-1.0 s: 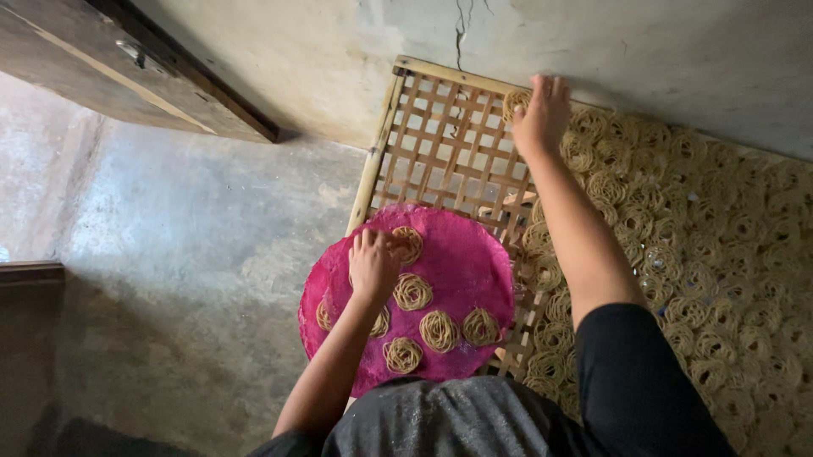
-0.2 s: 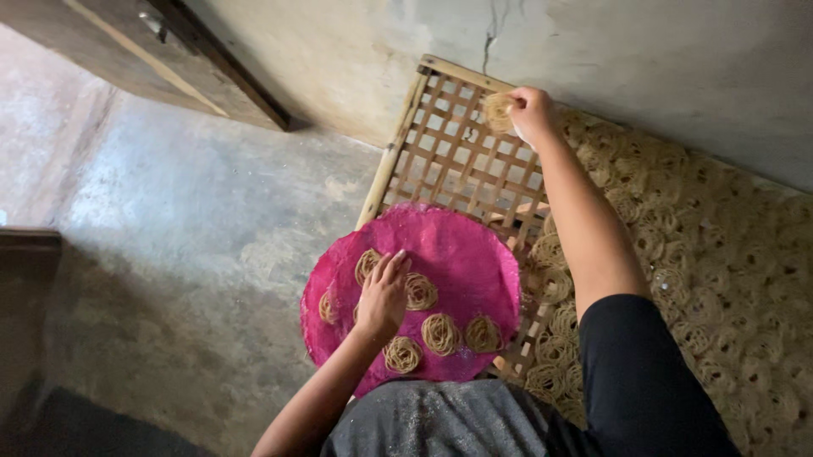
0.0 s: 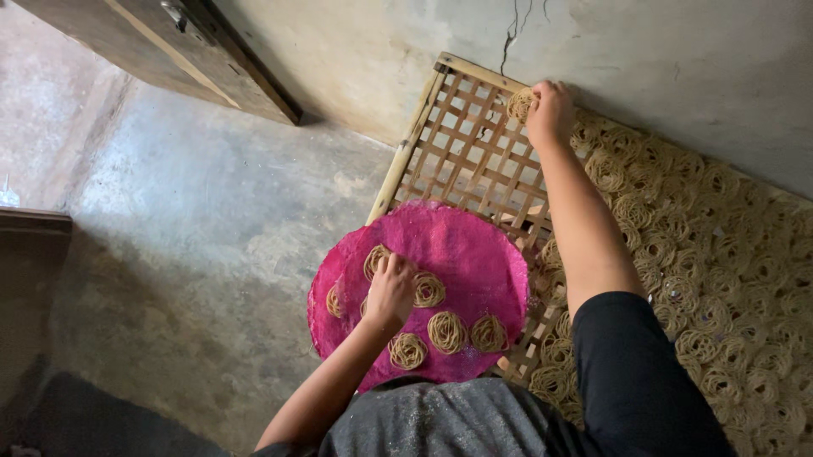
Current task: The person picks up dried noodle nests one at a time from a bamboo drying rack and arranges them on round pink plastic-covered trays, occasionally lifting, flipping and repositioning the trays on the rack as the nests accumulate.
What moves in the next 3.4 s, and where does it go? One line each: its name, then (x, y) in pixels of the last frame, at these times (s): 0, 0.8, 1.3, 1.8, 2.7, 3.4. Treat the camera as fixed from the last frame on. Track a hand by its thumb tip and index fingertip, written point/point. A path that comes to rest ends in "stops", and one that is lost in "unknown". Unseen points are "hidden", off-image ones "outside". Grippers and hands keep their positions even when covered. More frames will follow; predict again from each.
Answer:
round pink plastic-covered tray: (418, 294) (418, 294) (418, 294) (418, 294) (418, 294) (423, 248)
dried noodle nest: (426, 289) (501, 162) (493, 98) (500, 96) (500, 96) hidden
dried noodle nest: (379, 263) (389, 265) (386, 266) (394, 263) (478, 139) hidden
left hand: (412, 282)/(410, 266) (405, 259)/(399, 238) (384, 276)/(369, 251) (389, 267)/(379, 254) (378, 260)/(370, 232) (386, 193)/(382, 164)
right hand: (529, 94)/(532, 81) (499, 161)/(496, 144) (498, 95)/(503, 63) (415, 285)/(414, 269) (481, 134)/(473, 126) (477, 174)/(476, 156)

